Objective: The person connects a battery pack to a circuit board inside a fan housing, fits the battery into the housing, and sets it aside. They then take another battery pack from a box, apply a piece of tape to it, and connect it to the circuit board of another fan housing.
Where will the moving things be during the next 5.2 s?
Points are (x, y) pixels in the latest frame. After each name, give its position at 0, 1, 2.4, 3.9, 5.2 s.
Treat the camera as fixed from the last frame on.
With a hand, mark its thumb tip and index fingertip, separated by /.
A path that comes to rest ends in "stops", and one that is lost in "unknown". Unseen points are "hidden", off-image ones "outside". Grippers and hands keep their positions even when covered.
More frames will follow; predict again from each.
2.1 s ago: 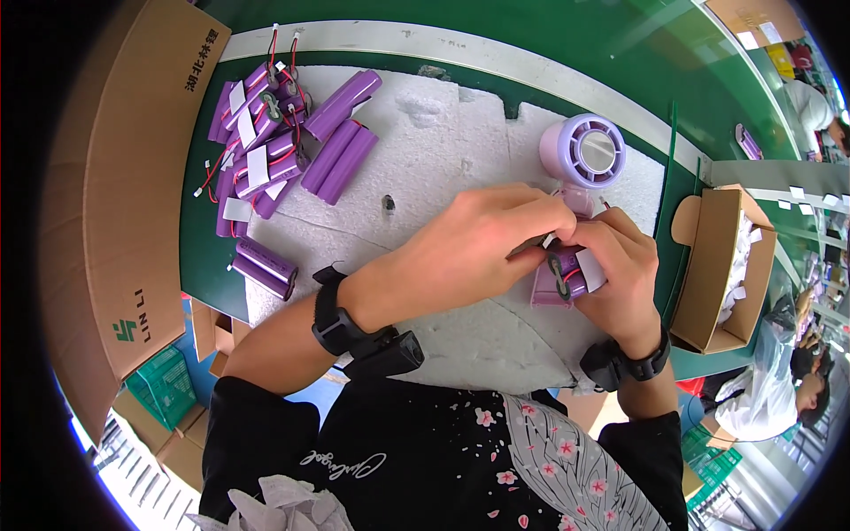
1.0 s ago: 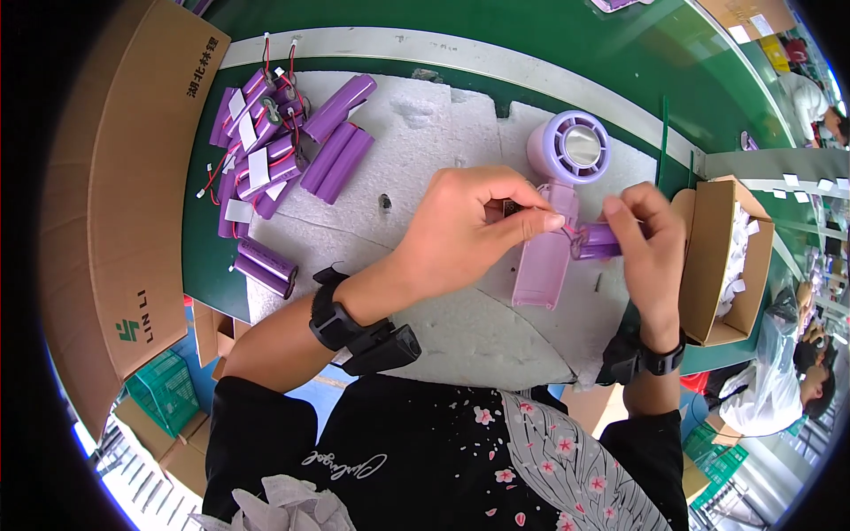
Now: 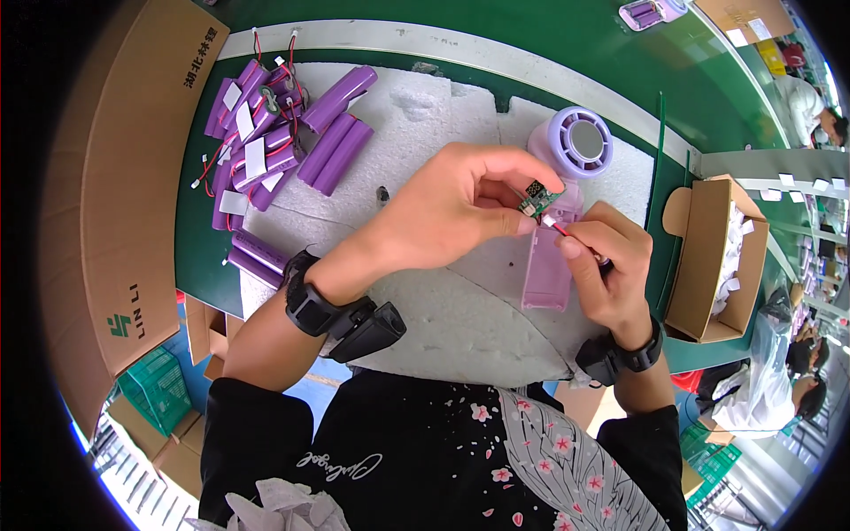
purple battery pack: (600, 259) (597, 251) (601, 240) (605, 244) (579, 246)
small green circuit board: (538, 199) (557, 209) (567, 209) (558, 211) (539, 200)
left hand: (530, 231)/(555, 198) (525, 226)/(565, 195) (536, 224)/(561, 199) (538, 225)/(560, 198) (518, 212)/(550, 194)
right hand: (556, 245)/(561, 237) (557, 240)/(565, 223) (555, 225)/(570, 191) (566, 223)/(579, 207) (606, 261)/(612, 252)

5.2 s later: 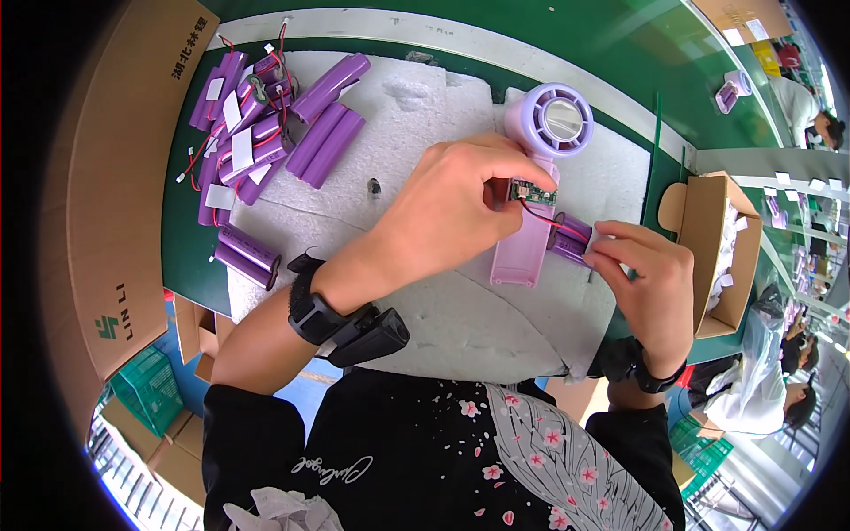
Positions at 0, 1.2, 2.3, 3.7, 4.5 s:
purple battery pack: (572, 239) (570, 229) (562, 280) (521, 262) (523, 249)
right hand: (600, 254)/(606, 245) (592, 251)/(596, 241) (569, 301)/(541, 200) (523, 304)/(529, 239) (529, 292)/(532, 239)

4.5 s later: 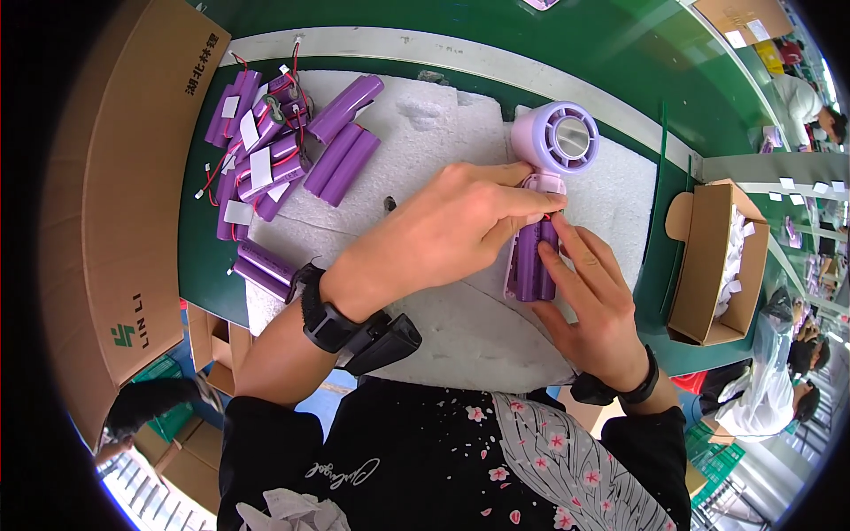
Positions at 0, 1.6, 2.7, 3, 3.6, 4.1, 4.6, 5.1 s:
purple handheld fan housing: (546, 189) (562, 202) outside stops
purple battery pack: (535, 262) (542, 267) (610, 2) stops
purple battery pack: (345, 108) (345, 108) (506, 124) (600, 173) (579, 190) (573, 209) (589, 182) (580, 188)
left hand: (527, 214)/(561, 195) (542, 265)/(577, 217) (485, 187)/(549, 167) (533, 194)/(581, 181) (545, 214)/(551, 163) (555, 181)/(569, 184) (545, 183)/(573, 161) (535, 176)/(561, 161)
right hand: (541, 304)/(543, 252) (546, 299)/(552, 252) (572, 206)/(519, 191) (602, 162)/(553, 125) (562, 189)/(583, 165) (615, 188)/(591, 201) (634, 189)/(608, 194) (627, 195)/(603, 190)

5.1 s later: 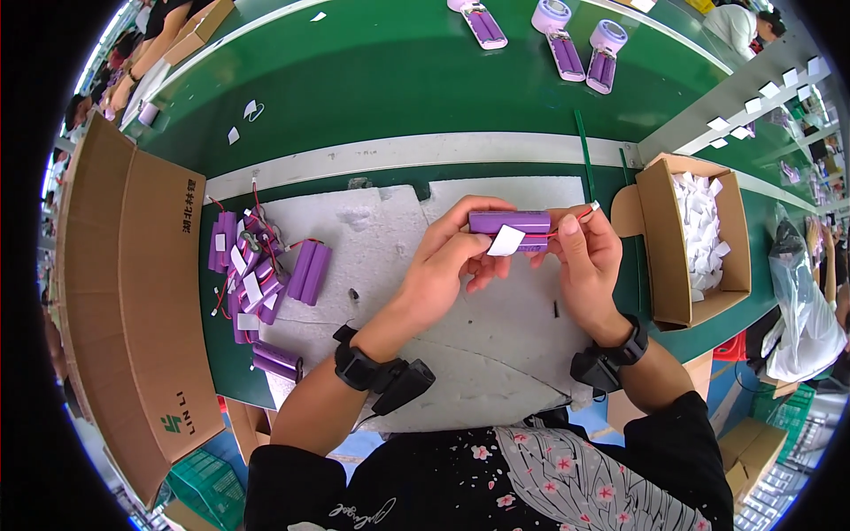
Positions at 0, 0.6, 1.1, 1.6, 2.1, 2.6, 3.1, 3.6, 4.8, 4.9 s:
purple battery pack: (510, 231) (504, 230) (521, 222) (524, 221) (528, 224) (524, 224) (520, 223) (516, 234) (492, 215) (504, 224)
left hand: (482, 232)/(507, 211) (505, 269)/(520, 209) (509, 237)/(523, 186) (512, 238)/(528, 189) (515, 245)/(530, 192) (511, 242)/(526, 194) (509, 238)/(523, 190) (525, 258)/(531, 196) (479, 222)/(499, 182) (489, 235)/(510, 190)
right hand: (571, 218)/(551, 221) (554, 227)/(556, 225) (517, 255)/(516, 244) (519, 255)/(518, 244) (520, 258)/(519, 248) (523, 253)/(520, 250) (520, 251)/(518, 245) (527, 257)/(525, 251) (636, 190)/(622, 174) (585, 200)/(576, 184)

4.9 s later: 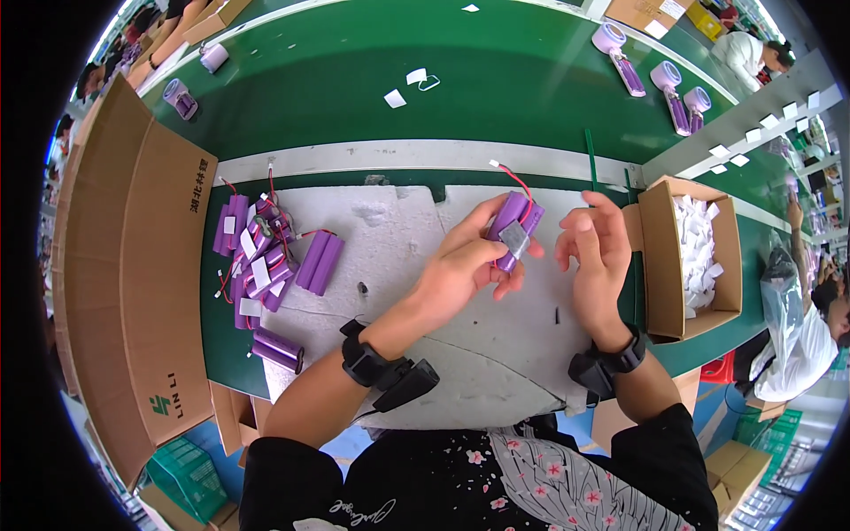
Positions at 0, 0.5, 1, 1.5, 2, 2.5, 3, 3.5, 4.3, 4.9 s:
purple battery pack: (514, 230) (523, 237) (527, 237) (533, 238) (546, 237) (543, 235) (552, 250) (563, 289) (565, 293) (553, 309)
purple handheld fan housing: (212, 57) (212, 57) (212, 57) (212, 57) (212, 57) (212, 57) (212, 57) (270, 41) outside (509, 265)
left hand: (499, 239)/(520, 199) (506, 250)/(527, 221) (502, 243)/(520, 217) (509, 247)/(528, 216) (519, 247)/(538, 214) (517, 246)/(536, 212) (523, 311)/(559, 249) (287, 62)/(268, 38) outside (495, 269)/(475, 199)
right hand: (590, 214)/(582, 199) (550, 246)/(555, 218) (559, 243)/(563, 232) unknown

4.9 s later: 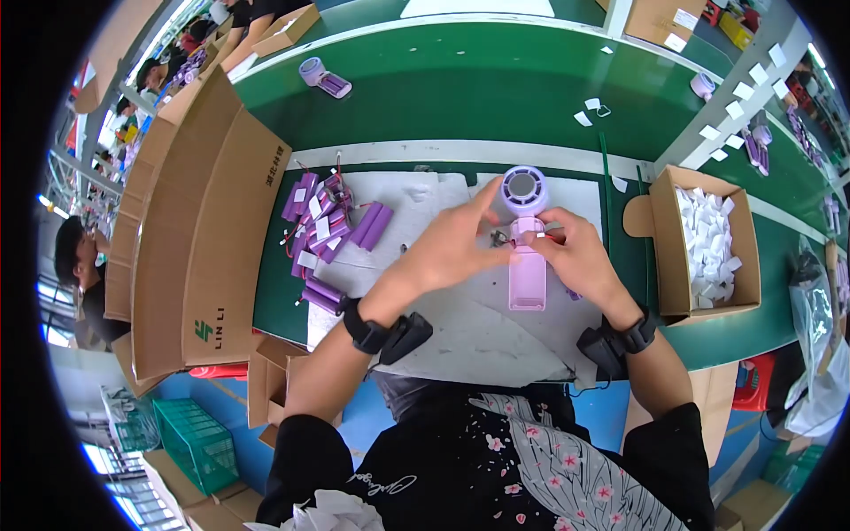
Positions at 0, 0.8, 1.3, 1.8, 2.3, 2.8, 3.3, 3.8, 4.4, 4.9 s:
small green circuit board: (502, 239) (516, 259) (513, 257) (521, 268) (511, 255) (500, 245) (507, 251) (511, 244) (517, 239) (526, 243)
left hand: (517, 240)/(504, 184) (510, 274)/(523, 250) (505, 270)/(529, 252) (514, 271)/(530, 261) (512, 276)/(521, 259) (516, 255)/(517, 252) (511, 266)/(518, 253) (511, 266)/(523, 238) (513, 262)/(519, 236) (506, 264)/(528, 233)
right hand: (527, 238)/(532, 223) (537, 267)/(539, 253) (536, 270)/(537, 258) (537, 281)/(539, 271) (547, 264)/(538, 248) (546, 261)/(537, 244) (539, 265)/(532, 250) (544, 267)/(536, 254) (542, 269)/(535, 254) (537, 272)/(530, 251)

